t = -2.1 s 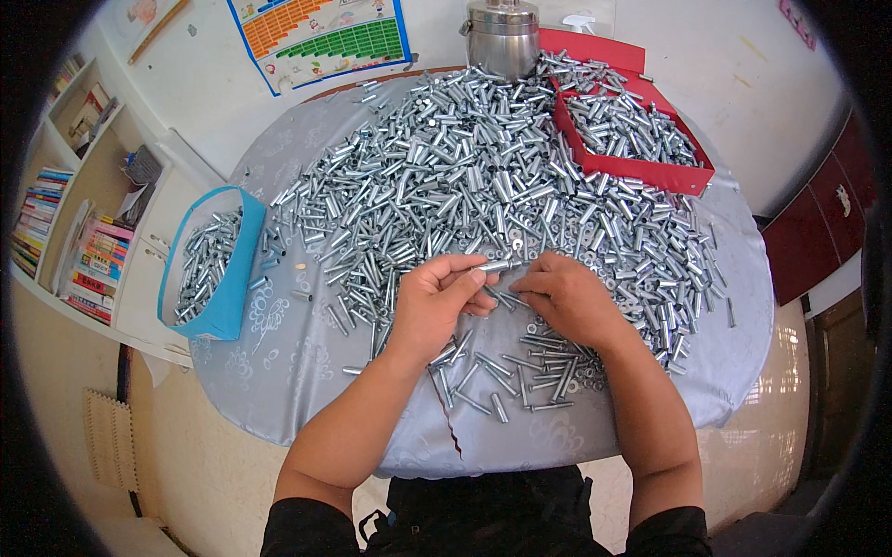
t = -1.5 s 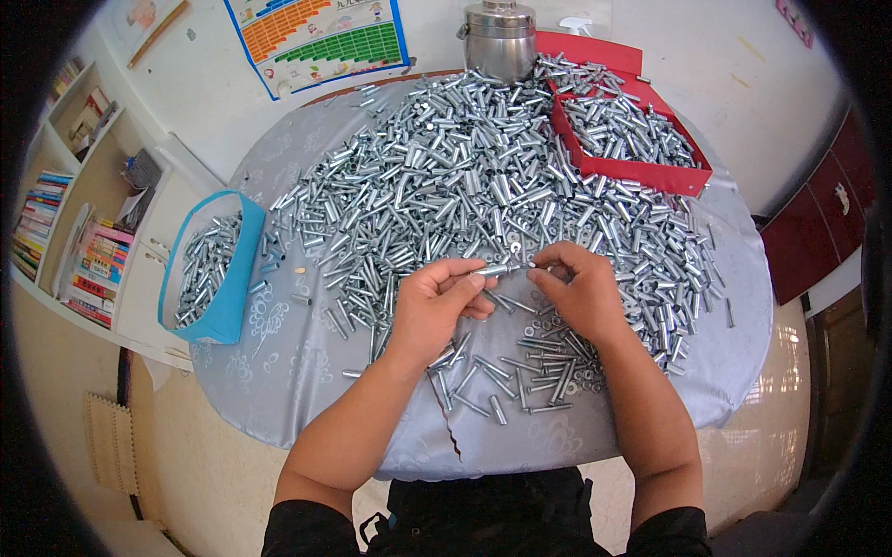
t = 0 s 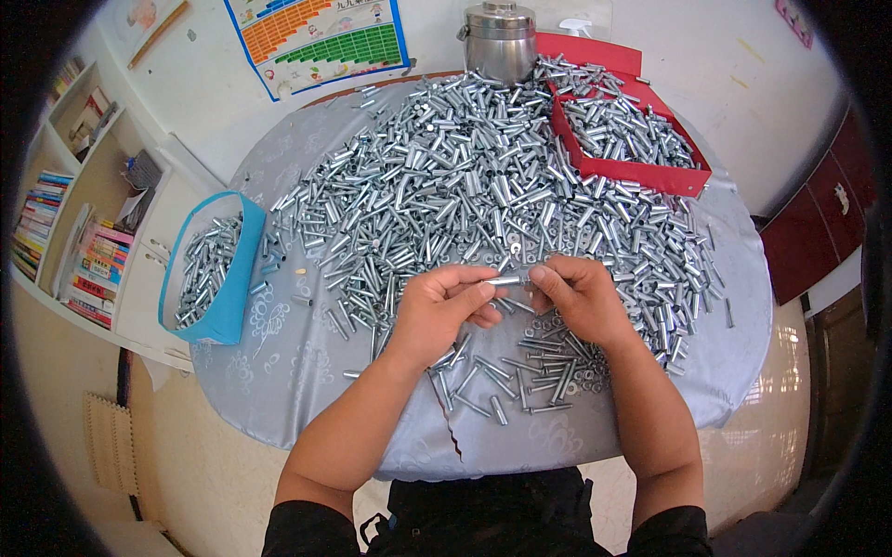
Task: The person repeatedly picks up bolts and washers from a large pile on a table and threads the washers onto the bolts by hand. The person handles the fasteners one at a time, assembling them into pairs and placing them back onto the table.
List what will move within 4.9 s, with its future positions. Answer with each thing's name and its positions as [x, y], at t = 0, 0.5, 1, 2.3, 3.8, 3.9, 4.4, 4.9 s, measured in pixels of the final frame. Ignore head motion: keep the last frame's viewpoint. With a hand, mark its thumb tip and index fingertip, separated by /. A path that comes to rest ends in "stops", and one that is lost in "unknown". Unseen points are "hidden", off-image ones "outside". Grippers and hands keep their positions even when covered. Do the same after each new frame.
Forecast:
silver metal sleeve: hidden hidden hidden hidden [502, 267] [502, 267] [515, 271] [530, 275]
right hand: [530, 289]/[531, 284] [528, 277]/[527, 283] [524, 291]/[526, 277] [528, 281]/[522, 277] [575, 237]/[566, 241] [571, 241]/[563, 240] [523, 285]/[508, 266] [536, 271]/[529, 256]

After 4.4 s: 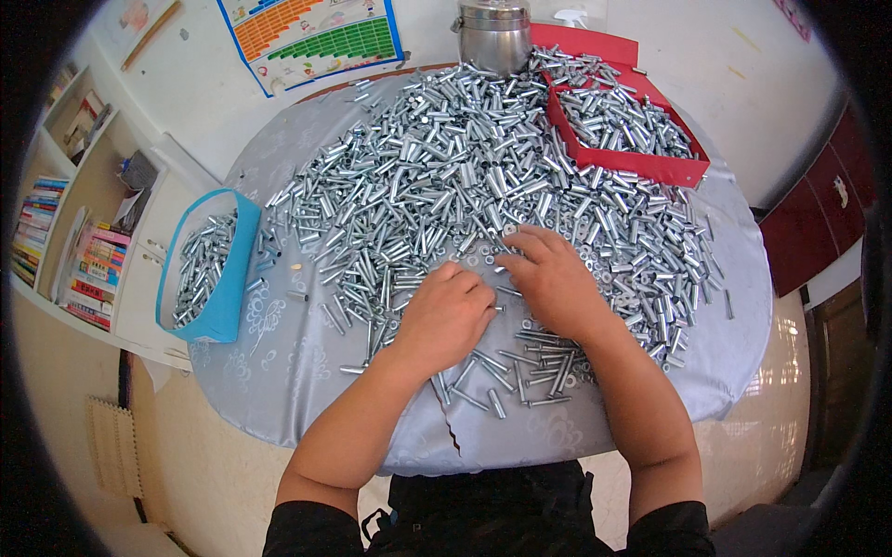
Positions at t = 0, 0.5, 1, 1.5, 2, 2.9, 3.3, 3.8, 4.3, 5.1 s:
silver bolt: hidden [483, 281] [479, 261] [480, 261] [483, 266] [481, 264] [478, 266] [492, 275] [493, 276] [486, 270]
silver metal sleeve: [512, 262] [527, 266] [514, 265] [522, 255] [545, 262] [510, 270] [501, 274] [505, 274] [503, 273] [492, 267]
left hand: [490, 313]/[488, 304] [470, 271]/[474, 251] [453, 256]/[459, 246] [455, 257]/[461, 248] [459, 259]/[465, 249] [457, 259]/[463, 248] [463, 263]/[468, 250] [481, 279]/[490, 265] [487, 281]/[494, 264] [479, 277]/[486, 261]
right hand: [521, 277]/[505, 258] [534, 262]/[526, 247] [530, 266]/[528, 255] [534, 264]/[531, 248] [561, 253]/[545, 241] [520, 283]/[515, 257] [520, 285]/[515, 258] [528, 273]/[525, 260] [528, 273]/[521, 268] [541, 274]/[542, 266]

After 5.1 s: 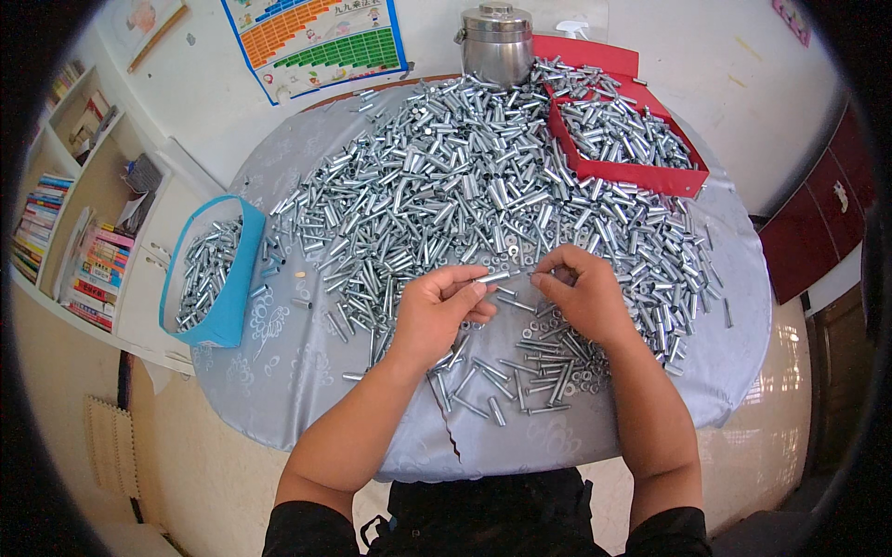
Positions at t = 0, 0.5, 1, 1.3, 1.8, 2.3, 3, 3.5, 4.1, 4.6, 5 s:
small flat washer: hidden hidden hidden hidden hidden hidden hidden [533, 274] [520, 280] [508, 268] [510, 268]
right hand: [541, 284]/[543, 276] [529, 290]/[531, 279] [546, 266]/[544, 260] [560, 257]/[558, 254] [558, 274]/[547, 262] [556, 270]/[543, 253] [546, 292]/[541, 284] [539, 282]/[537, 273] [528, 288]/[530, 278] [535, 290]/[537, 287] [556, 329]/[551, 319]

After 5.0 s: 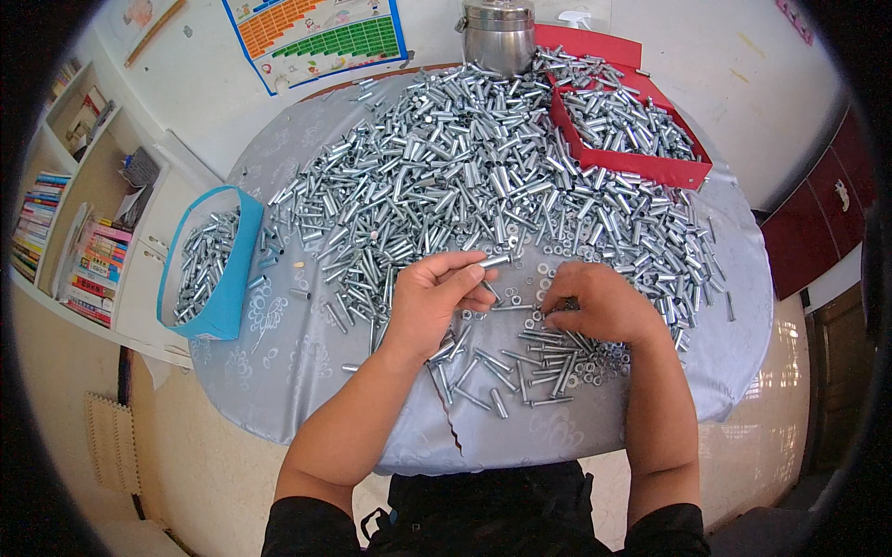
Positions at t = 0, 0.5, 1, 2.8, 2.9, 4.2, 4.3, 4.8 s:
silver bolt: [491, 262] [493, 265] [499, 269] hidden hidden [503, 274] [504, 274] hidden
right hand: [558, 320]/[553, 309] [557, 319]/[551, 308] [535, 279]/[535, 263] [534, 270]/[532, 275] [534, 272]/[534, 279] [529, 272]/[530, 278] [528, 271]/[523, 272] [631, 201]/[604, 186]

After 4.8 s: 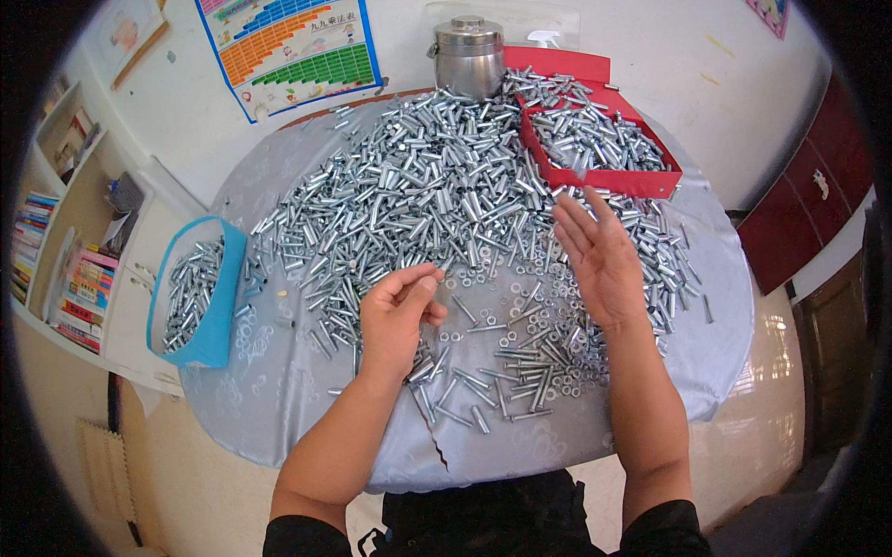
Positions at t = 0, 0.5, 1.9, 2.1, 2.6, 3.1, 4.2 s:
silver bolt: [464, 309] [464, 309] [436, 304] [441, 286] [442, 284] [454, 289] [454, 285]
silver metal sleeve: hidden hidden hidden [529, 293] [481, 288] [475, 289] [460, 283]
left hand: [428, 282]/[433, 269] [410, 275]/[417, 267] [434, 282]/[434, 271] [421, 281]/[424, 273] [428, 283]/[428, 273] [451, 296]/[455, 281] [443, 293]/[445, 281]
right hand: [595, 218]/[569, 206] [566, 233]/[548, 242] [495, 288]/[487, 273] [504, 294]/[502, 283] [497, 296]/[501, 284] [497, 299]/[497, 287] [537, 305]/[541, 300]

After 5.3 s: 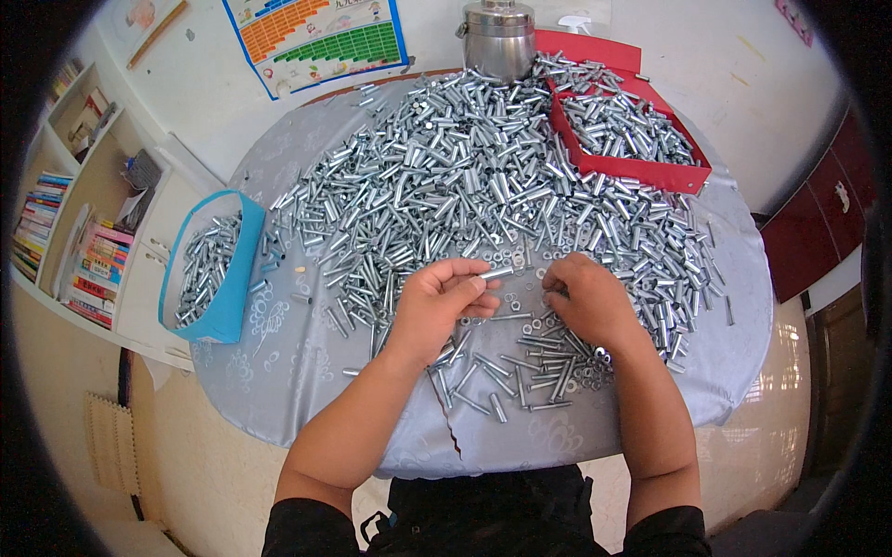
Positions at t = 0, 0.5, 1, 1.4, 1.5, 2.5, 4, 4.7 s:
silver metal sleeve: [495, 274] [504, 277] [504, 276] [493, 267] [495, 268] [503, 276] [502, 274] [511, 282]
small flat washer: hidden [523, 275] [520, 273] [508, 262] [511, 265] [520, 274] [519, 272] [527, 282]
right hand: [554, 298]/[552, 288] [528, 286]/[530, 277] [531, 280]/[528, 270] [544, 275]/[542, 266] [540, 286]/[537, 279] [529, 279]/[530, 268] [535, 279]/[532, 265] [532, 276]/[531, 274]

